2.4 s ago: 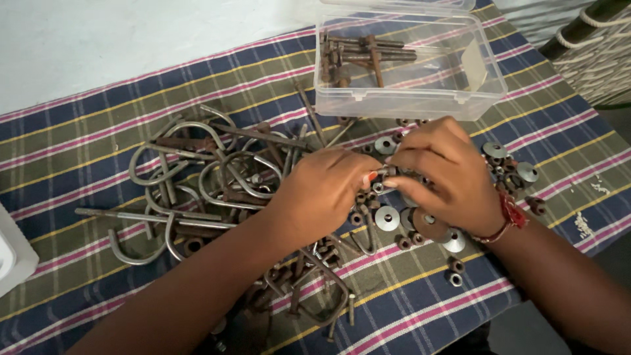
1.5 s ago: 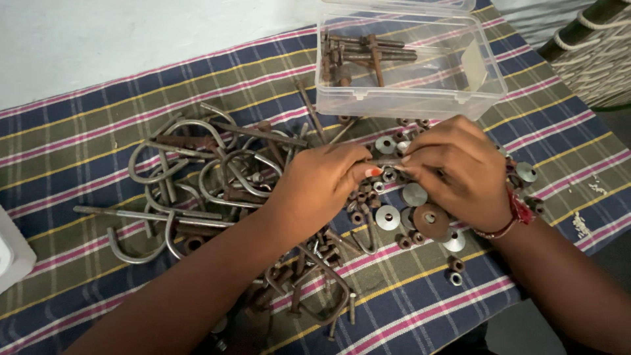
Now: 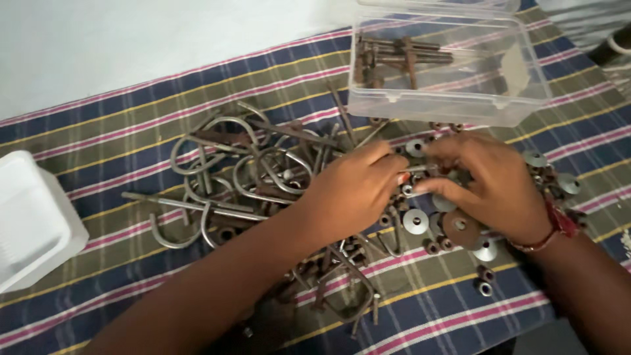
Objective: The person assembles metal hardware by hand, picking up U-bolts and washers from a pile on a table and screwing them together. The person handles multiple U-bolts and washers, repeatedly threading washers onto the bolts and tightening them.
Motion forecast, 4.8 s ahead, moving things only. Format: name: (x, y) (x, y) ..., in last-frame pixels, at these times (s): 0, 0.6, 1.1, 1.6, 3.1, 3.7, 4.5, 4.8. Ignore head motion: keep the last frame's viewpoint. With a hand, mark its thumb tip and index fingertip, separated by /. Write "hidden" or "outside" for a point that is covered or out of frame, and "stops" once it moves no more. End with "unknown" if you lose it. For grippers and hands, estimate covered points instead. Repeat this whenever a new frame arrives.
short bolt with nut: (416, 169) (416, 170) (414, 171) (417, 171) (404, 164) (402, 163) (402, 165) (400, 157)
left hand: (403, 182)/(404, 172) (403, 185)/(404, 175) (400, 182)/(403, 173) (399, 185)/(403, 171) (393, 175)/(397, 164) (392, 175)/(395, 161) (396, 177)/(394, 168) (390, 170)/(391, 158)
right hand: (421, 186)/(429, 155) (424, 181)/(420, 157) (417, 198)/(419, 165) (411, 206)/(423, 157) (414, 175)/(417, 150) (420, 168)/(409, 142) (431, 172)/(406, 143) (438, 179)/(410, 159)

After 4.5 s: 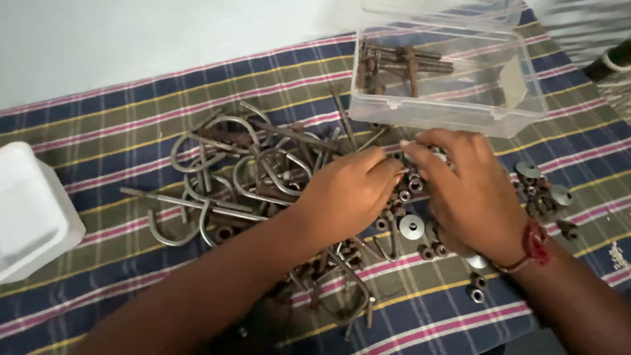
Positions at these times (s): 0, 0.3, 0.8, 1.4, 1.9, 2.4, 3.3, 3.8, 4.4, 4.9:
short bolt with nut: (404, 170) (402, 162) (406, 171) (405, 176) (408, 176) (407, 178) (408, 175) (409, 174) (411, 176) (418, 184)
left hand: (397, 182)/(396, 172) (392, 175)/(393, 163) (397, 187)/(401, 171) (384, 186)/(401, 163) (380, 184)/(401, 165) (383, 185)/(403, 166) (396, 181)/(400, 168) (399, 179)/(403, 163) (403, 185)/(411, 168) (406, 192)/(397, 164)
right hand: (432, 178)/(409, 148) (439, 185)/(412, 165) (433, 182)/(413, 149) (412, 190)/(426, 174) (415, 187)/(430, 170) (414, 188)/(429, 170) (423, 181)/(431, 170) (419, 189)/(432, 173) (420, 184)/(433, 168) (419, 192)/(438, 177)

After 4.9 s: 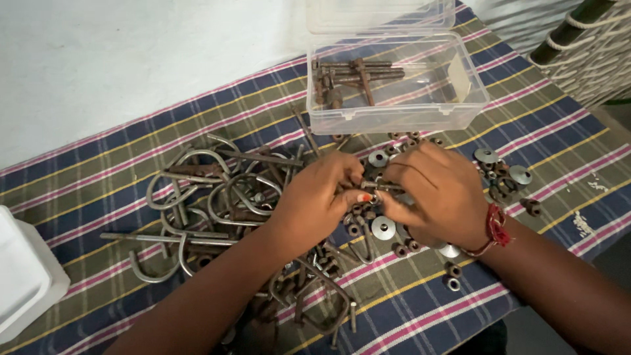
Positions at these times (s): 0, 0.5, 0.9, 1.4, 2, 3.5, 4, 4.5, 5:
short bolt with nut: (377, 185) (377, 190) (375, 191) (375, 191) (372, 190) (369, 188) (368, 190) (369, 196) (374, 191)
left hand: (367, 195)/(356, 170) (371, 205)/(358, 173) (371, 205)/(361, 173) (370, 201)/(361, 181) (358, 191)/(362, 178) (351, 194)/(360, 188) (360, 197)/(361, 188) (365, 197)/(352, 198) (365, 194)/(352, 196)
right hand: (379, 193)/(393, 176) (382, 199)/(391, 182) (379, 198)/(388, 184) (378, 198)/(389, 183) (379, 198)/(386, 180) (376, 197)/(378, 182) (379, 188)/(376, 195) (376, 204)/(381, 197) (376, 205)/(373, 187)

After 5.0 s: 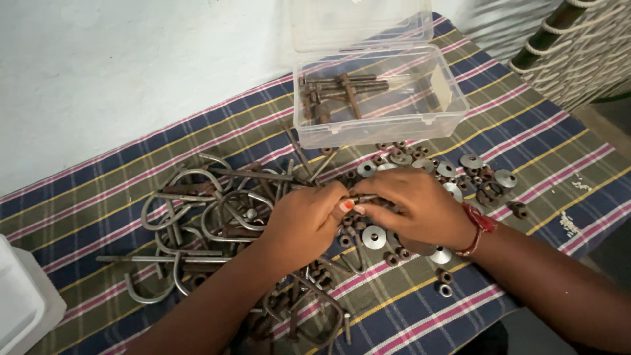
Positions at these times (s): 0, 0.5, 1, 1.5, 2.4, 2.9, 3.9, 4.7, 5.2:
short bolt with nut: (359, 199) (354, 198) (357, 196) (355, 200) (365, 193) (356, 193) (361, 196) (370, 186) (377, 100)
left hand: (350, 202)/(338, 205) (347, 205)/(350, 193) (356, 208)/(349, 188) (355, 207)/(346, 198) (347, 191)/(331, 205) (350, 202)/(349, 185) (351, 205)/(347, 195) (346, 190)/(342, 185) (335, 177)/(338, 171)
right hand: (361, 213)/(357, 196) (364, 194)/(373, 208) (365, 190)/(377, 208) (364, 197)/(378, 206) (363, 205)/(364, 186) (364, 201)/(367, 193) (363, 206)/(365, 187) (372, 194)/(370, 183) (407, 153)/(401, 102)

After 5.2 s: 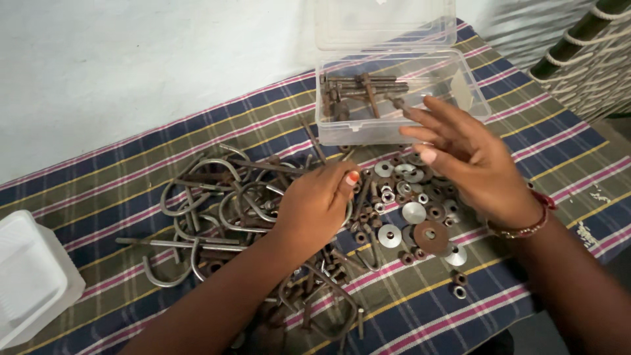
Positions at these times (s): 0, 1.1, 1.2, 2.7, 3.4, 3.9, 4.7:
short bolt with nut: (396, 102) (384, 102) stops
dark straight bolt: hidden hidden hidden hidden hidden (357, 174) (330, 162)
left hand: (355, 175)/(357, 170) (353, 208)/(356, 187) (347, 204)/(357, 186) (346, 201)/(357, 198) (338, 239)/(340, 232) (353, 186)/(356, 170) (340, 162)/(328, 169)
right hand: (428, 155)/(424, 105) (426, 148)/(417, 144) (420, 153)/(415, 147) (394, 200)/(384, 187) (396, 191)/(388, 179) (404, 182)/(395, 172) (418, 158)/(416, 152)

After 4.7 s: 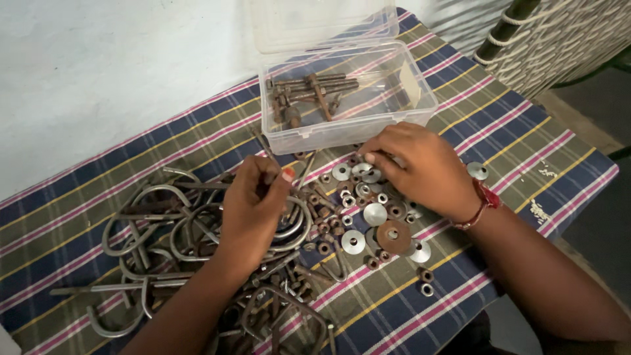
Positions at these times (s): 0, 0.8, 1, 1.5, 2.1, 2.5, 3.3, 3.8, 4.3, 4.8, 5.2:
dark straight bolt: (279, 175) (315, 176) (314, 187) (319, 185) (371, 166) (373, 165) (358, 215) stops
small rusty bolt: hidden hidden hidden hidden hidden hidden (314, 191) (315, 186) (313, 193) (328, 187) (356, 176)
left hand: (289, 175)/(278, 182) (295, 184)/(301, 172) (301, 192)/(304, 179) (296, 185)/(302, 180) (305, 186)/(306, 175) (314, 200)/(312, 172) (314, 197)/(305, 191) (310, 193)/(307, 182) (303, 191)/(306, 178) (314, 199)/(316, 178) (293, 182)/(304, 163)
right hand: (368, 160)/(365, 154) (351, 185)/(331, 167) (349, 195)/(320, 181) (344, 194)/(337, 178) (372, 144)/(365, 150) (380, 140)/(372, 143) (367, 156)/(362, 160) (332, 210)/(318, 176) (342, 221)/(323, 197) (344, 188)/(336, 181) (361, 169)/(347, 166)

